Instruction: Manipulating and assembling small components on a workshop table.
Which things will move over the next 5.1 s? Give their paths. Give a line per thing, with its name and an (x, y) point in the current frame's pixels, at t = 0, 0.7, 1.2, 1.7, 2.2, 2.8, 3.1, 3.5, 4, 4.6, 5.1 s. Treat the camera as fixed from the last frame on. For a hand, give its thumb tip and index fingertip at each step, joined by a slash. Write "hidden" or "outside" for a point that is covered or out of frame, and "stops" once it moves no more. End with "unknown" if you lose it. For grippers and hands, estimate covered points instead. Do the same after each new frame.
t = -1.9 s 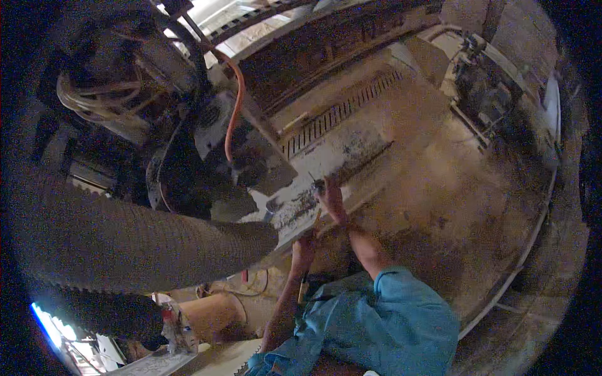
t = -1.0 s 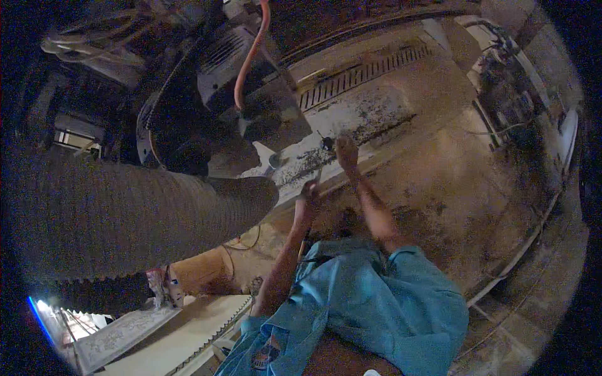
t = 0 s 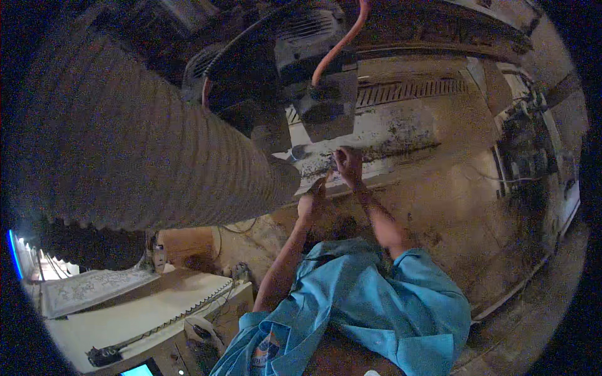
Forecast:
black collet nut with router bit: (340, 156) (335, 162) (330, 164) (328, 168) hidden hidden hidden hidden (331, 169) (333, 169) (337, 165)
air blow gun with orange hose coupling: (321, 187) (321, 191) (320, 195) (317, 201) (310, 199) (301, 203) (306, 201) (312, 198) (320, 195) (325, 188) (327, 184)
left hand: (327, 190)/(324, 179) (323, 200)/(322, 185) (323, 200)/(322, 189) (322, 214)/(317, 198) (313, 212)/(310, 196) (304, 207)/(304, 199) (306, 205)/(302, 201) (319, 205)/(316, 204) (324, 201)/(323, 195) (336, 183)/(334, 172) (339, 184)/(337, 170)
right hand: (335, 156)/(340, 147) (330, 165)/(336, 149) (325, 167)/(332, 153) (326, 172)/(330, 156) (330, 168)/(340, 154) (312, 165)/(322, 153) (314, 167)/(324, 154) (329, 167)/(339, 154) (330, 163)/(337, 154) (332, 167)/(335, 160) (333, 162)/(338, 156)

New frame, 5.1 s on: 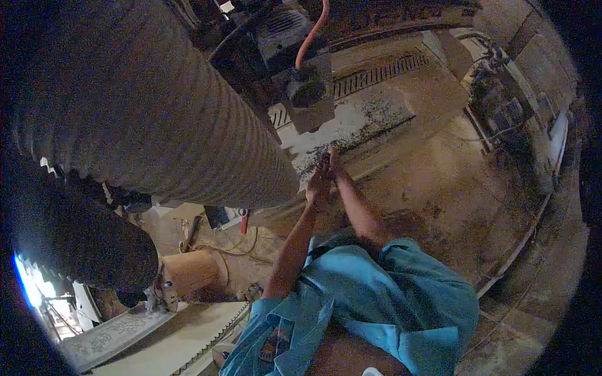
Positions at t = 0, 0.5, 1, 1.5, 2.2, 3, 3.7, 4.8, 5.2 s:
black collet nut with router bit: (325, 159) (326, 162) (328, 160) (330, 159) (334, 149) (337, 148) (333, 157) (339, 169) (313, 188)
air blow gun with orange hose coupling: (321, 179) hidden hidden hidden hidden hidden (322, 175) (332, 196) (301, 209)
left hand: (332, 176)/(327, 163) (334, 175)/(322, 164) (333, 175)/(327, 160) (336, 166)/(327, 164) (345, 164)/(337, 157) (343, 158)/(337, 152) (328, 168)/(323, 159) (335, 196)/(334, 187) (289, 204)/(303, 203)
right hand: (321, 159)/(324, 152) (323, 161)/(328, 151) (324, 160)/(330, 149) (327, 155)/(327, 154) (339, 141)/(334, 145) (337, 146)/(333, 142) (325, 157)/(338, 143) (339, 160)/(339, 163) (315, 173)/(312, 175)

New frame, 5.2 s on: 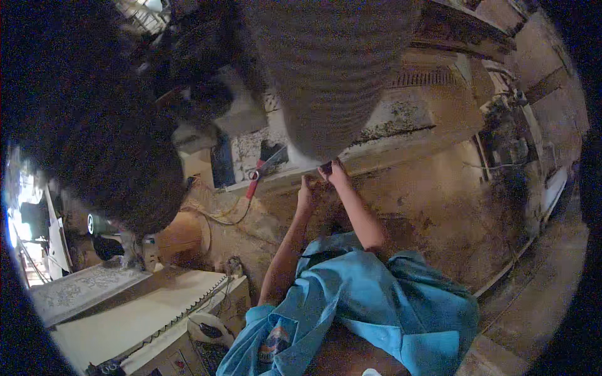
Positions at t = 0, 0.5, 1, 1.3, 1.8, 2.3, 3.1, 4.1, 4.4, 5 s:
black collet nut with router bit: (326, 168) (305, 181) (295, 187) (295, 187) (288, 193) (290, 211) (287, 205) (290, 217) (290, 211) (288, 210)
air blow gun with orange hose coupling: (313, 185) (289, 200) (272, 202) (268, 206) (262, 209) (266, 210) (264, 211) stops
left hand: (303, 177)/(317, 180) (294, 197)/(291, 197) (278, 199)/(276, 199) (276, 208)/(277, 207) (272, 213)/(273, 211) (275, 214)/(276, 208) (271, 212)/(269, 210) (274, 221)/(280, 214) (271, 218)/(274, 211) (270, 219)/(275, 214)
right hand: (332, 154)/(328, 156) (306, 168)/(304, 174) (291, 177)/(291, 182) (294, 179)/(292, 187) (282, 197)/(282, 192) (293, 215)/(278, 200) (287, 194)/(285, 197) (291, 192)/(280, 205) (295, 189)/(283, 200) (291, 187)/(280, 194)

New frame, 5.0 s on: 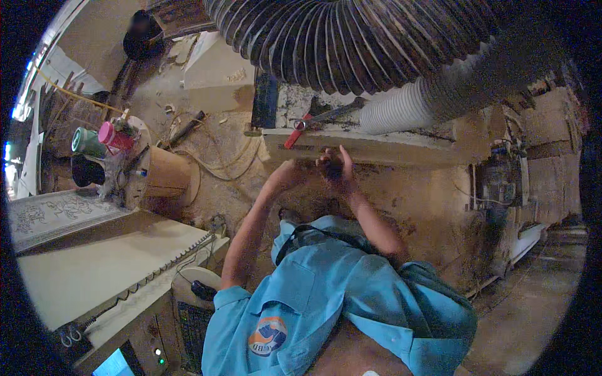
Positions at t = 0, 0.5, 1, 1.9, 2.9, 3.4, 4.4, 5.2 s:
black collet nut with router bit: (331, 168) (331, 166) (338, 170) (339, 174) (343, 171) (346, 166) (338, 165) (331, 177)
air blow gun with orange hose coupling: (302, 169) (309, 171) (313, 174) (312, 173) (313, 174) (316, 174) (308, 173) (301, 176)
left hand: (306, 174)/(312, 169) (316, 177)/(319, 171) (319, 181)/(325, 173) (323, 178)/(328, 170) (321, 183)/(327, 176) (325, 180)/(327, 172) (312, 182)/(319, 171) (310, 182)/(318, 175)
right hand: (341, 147)/(329, 150) (342, 151)/(330, 147) (348, 152)/(336, 153) (342, 160)/(335, 160) (349, 152)/(342, 159) (351, 148)/(343, 153) (329, 162)/(333, 150) (322, 183)/(320, 160)

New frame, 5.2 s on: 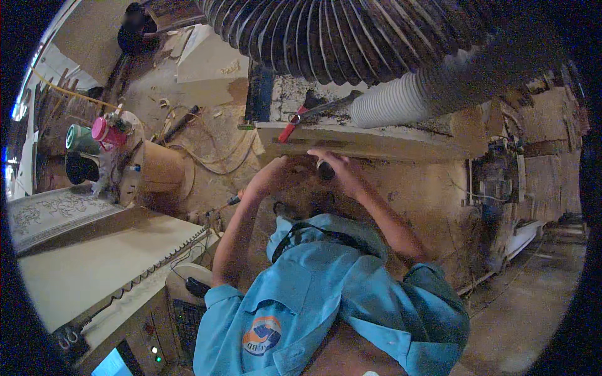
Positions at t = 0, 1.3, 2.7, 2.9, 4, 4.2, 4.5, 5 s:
black collet nut with router bit: (325, 171) (375, 173) (388, 191) (387, 190) (383, 191) stops
air blow gun with orange hose coupling: (295, 170) (324, 110) (330, 108) (331, 108) (328, 108) stops
left hand: (305, 176)/(313, 169) (324, 84)/(324, 89) (326, 86)/(328, 90) (324, 86)/(327, 89) (326, 84)/(330, 88) stops
right hand: (317, 178)/(314, 153) (383, 160)/(376, 165) (390, 193)/(392, 180) (390, 189)/(387, 184) (392, 184)/(387, 183) (390, 183)/(386, 183) (389, 183)/(383, 184) (380, 189)/(376, 188)

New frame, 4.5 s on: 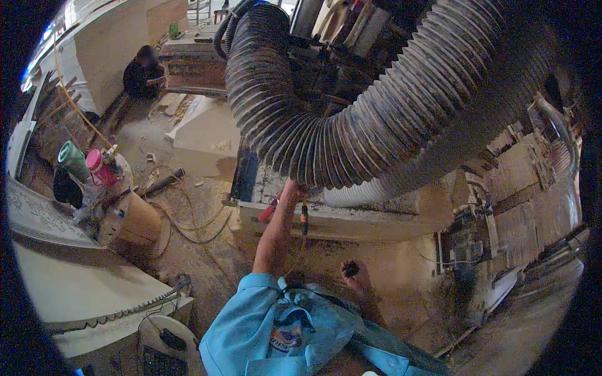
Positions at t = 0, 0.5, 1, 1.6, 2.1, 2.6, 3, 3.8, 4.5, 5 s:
black collet nut with router bit: (350, 269) (349, 270) (348, 270) (348, 272) (347, 271) (328, 251) (307, 247) (309, 264) (303, 267) (299, 269)
air blow gun with orange hose coupling: (303, 194) (302, 195) (301, 195) (299, 197) (299, 197) (309, 235) (286, 250) (263, 259) stops
left hand: (306, 170)/(309, 173) (305, 171)/(308, 174) (302, 176)/(306, 178) (301, 176)/(305, 178) (303, 176)/(307, 177) (311, 235)/(314, 232) (300, 252)/(300, 247) (273, 263)/(276, 256) (271, 262)/(268, 258) (273, 263)/(270, 256)
right hand: (357, 261)/(351, 262) (348, 266)/(345, 266) (353, 263)/(348, 264) (355, 263)/(351, 265) (354, 264)/(350, 265) (335, 239)/(327, 240) (308, 233)/(300, 236) (312, 244)/(298, 251) (307, 249)/(295, 251) (302, 254)/(292, 256)

